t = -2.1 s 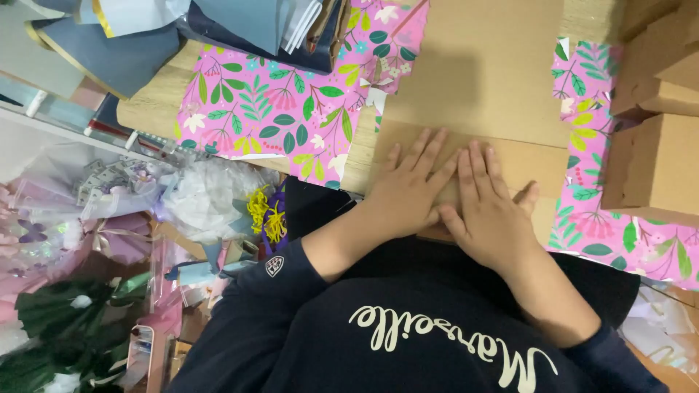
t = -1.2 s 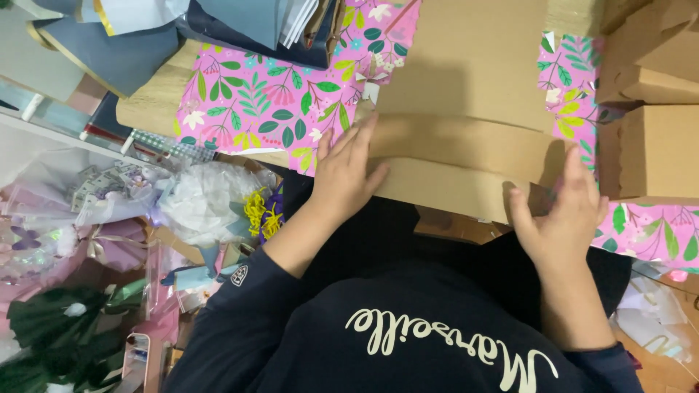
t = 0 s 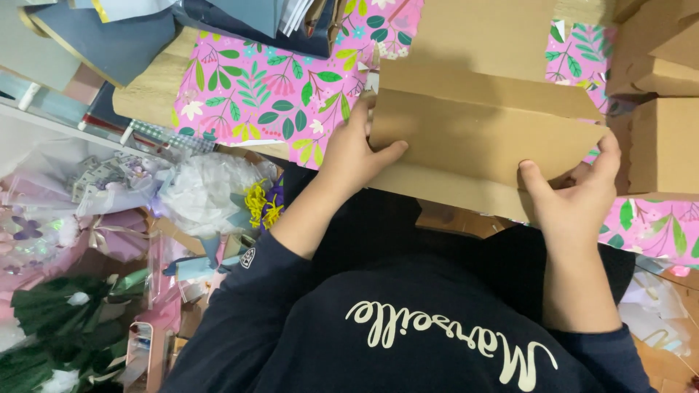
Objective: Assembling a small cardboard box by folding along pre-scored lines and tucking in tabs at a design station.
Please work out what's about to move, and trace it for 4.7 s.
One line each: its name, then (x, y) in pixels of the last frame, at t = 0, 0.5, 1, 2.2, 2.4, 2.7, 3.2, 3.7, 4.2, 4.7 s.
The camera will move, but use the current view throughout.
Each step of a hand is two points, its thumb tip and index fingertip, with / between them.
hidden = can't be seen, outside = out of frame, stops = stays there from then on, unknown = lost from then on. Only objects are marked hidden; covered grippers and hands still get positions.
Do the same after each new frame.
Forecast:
flat brown cardboard box blank: (483, 98) (476, 113) (481, 108) (487, 92) (485, 88) (487, 83) (488, 88) (488, 83) (511, 84) (497, 91)
left hand: (403, 145)/(379, 97) (451, 201)/(457, 153) (413, 194)/(406, 140) (413, 124)/(412, 94) (409, 113)/(392, 77) (413, 109)/(374, 69) (449, 174)/(458, 126) (402, 175)/(394, 118) (428, 178)/(422, 118) (467, 194)/(473, 146)
right hand: (530, 165)/(593, 131) (450, 212)/(459, 163) (504, 219)/(529, 170) (572, 127)/(574, 150) (562, 122)/(563, 139) (539, 122)/(560, 133) (456, 200)/(469, 144) (496, 205)/(513, 160) (502, 205)/(522, 165) (478, 198)/(480, 152)

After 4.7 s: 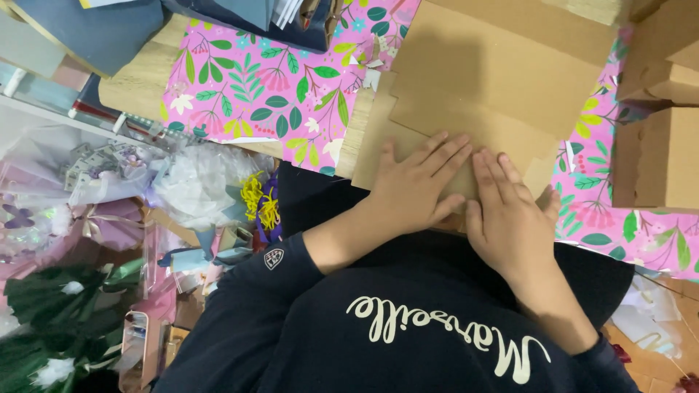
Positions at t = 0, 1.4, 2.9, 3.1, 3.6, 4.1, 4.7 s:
flat brown cardboard box blank: (497, 93) (480, 85) (483, 78) (489, 102) (497, 109) (527, 108) (519, 100)
left hand: (462, 199)/(470, 150) (400, 140)/(374, 111) (415, 118)/(385, 132) (417, 118)/(389, 133) (421, 117)/(411, 94) (446, 178)/(457, 109) (441, 166)/(439, 117)
right hand: (473, 204)/(477, 156) (560, 151)/(590, 148) (526, 141)/(535, 123) (550, 135)/(558, 114) (524, 163)/(605, 89) (507, 189)/(576, 134) (500, 165)/(507, 131)

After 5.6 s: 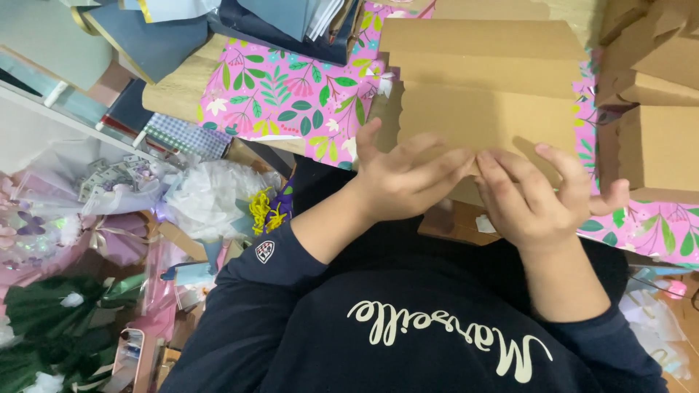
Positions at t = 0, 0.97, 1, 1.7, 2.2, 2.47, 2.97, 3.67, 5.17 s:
flat brown cardboard box blank: (486, 104) (468, 99) (468, 101) (486, 117) (485, 115) (491, 119) (475, 93) (467, 129) (451, 116)
left hand: (455, 173)/(464, 167) (430, 174)/(428, 159) (437, 180)/(434, 155) (438, 172)/(437, 170) (322, 105)/(339, 78) (427, 187)/(444, 145) (323, 102)/(333, 95) (382, 144)/(367, 104) (472, 150)/(460, 131)
right hand: (484, 162)/(486, 163) (543, 178)/(528, 182) (537, 178)/(527, 186) (527, 208)/(517, 214) (539, 195)/(519, 198) (514, 193)/(497, 198) (556, 152)/(612, 93) (509, 205)/(517, 163) (531, 159)/(558, 131)

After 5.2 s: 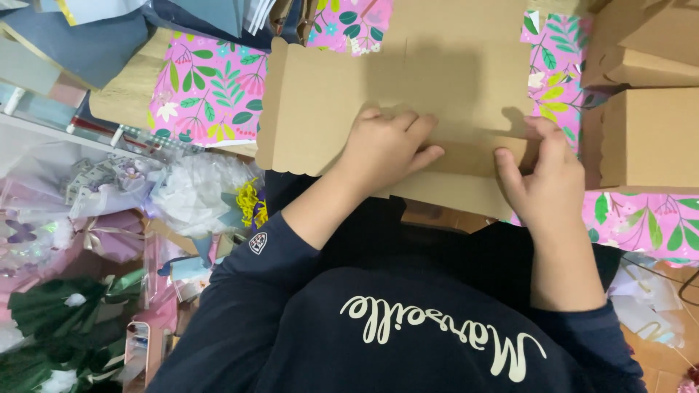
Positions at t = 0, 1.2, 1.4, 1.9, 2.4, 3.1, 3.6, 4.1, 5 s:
flat brown cardboard box blank: (415, 109) (404, 118) (403, 111) (428, 114) (420, 118) (419, 115) (433, 99) (428, 101) (430, 105)
left hand: (439, 147)/(425, 126) (431, 204)/(450, 163) (387, 213)/(412, 155) (375, 188)/(377, 171) (371, 175)/(366, 181) (367, 193)/(378, 167) (351, 186)/(346, 166) (346, 176)/(345, 170) (346, 179)/(349, 162)
right hand: (504, 153)/(533, 122) (449, 204)/(467, 158) (457, 208)/(481, 155) (454, 203)/(539, 159) (418, 175)/(428, 191) (389, 161)/(402, 114) (413, 151)/(415, 122) (379, 178)/(379, 159) (375, 181)/(369, 163)

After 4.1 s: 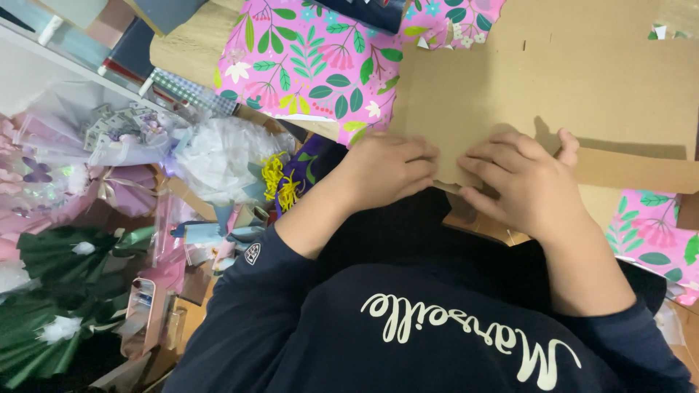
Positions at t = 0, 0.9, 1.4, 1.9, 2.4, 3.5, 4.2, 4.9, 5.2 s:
flat brown cardboard box blank: (546, 109) (546, 114) (544, 115) (545, 112) (547, 113) (550, 128) (551, 122) (541, 124) (541, 128)
left hand: (432, 175)/(430, 168) (424, 177)/(432, 160) (402, 157)/(400, 152) (402, 143)/(405, 136) (412, 150)/(413, 124) (414, 85)/(419, 59) (409, 121)/(412, 104) (426, 113)/(432, 104) (432, 158)/(432, 104)
right hand: (463, 182)/(467, 162) (461, 185)/(456, 164) (467, 177)/(470, 160) (465, 190)/(468, 160) (474, 195)/(475, 165) (463, 120)/(472, 43) (462, 137)/(456, 63) (466, 138)/(449, 105) (467, 161)/(455, 111)

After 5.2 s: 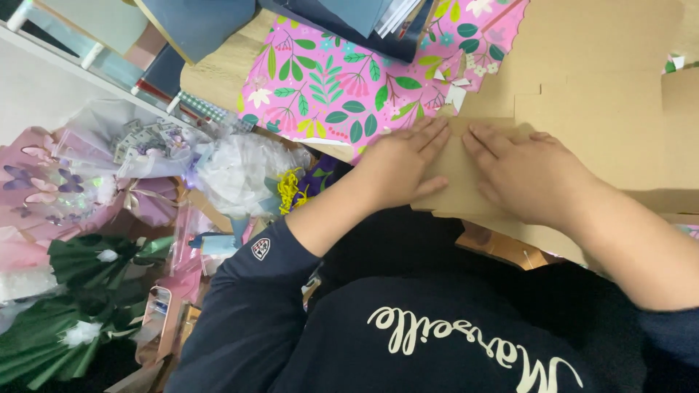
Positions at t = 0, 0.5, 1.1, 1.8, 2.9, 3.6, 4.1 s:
flat brown cardboard box blank: (557, 153) (567, 151) (562, 161) (524, 183) (516, 191) (502, 197) (515, 194)
left hand: (446, 180)/(447, 128) (486, 150)/(481, 120) (442, 153)/(449, 129) (433, 121)/(445, 103) (490, 151)/(506, 133) (499, 201)/(520, 149) (504, 195)/(527, 150)
right hand: (482, 183)/(469, 134) (567, 139)/(572, 68) (578, 160)/(594, 67) (602, 117)/(600, 116) (586, 140)/(591, 148) (555, 222)/(550, 185) (581, 223)/(574, 170)

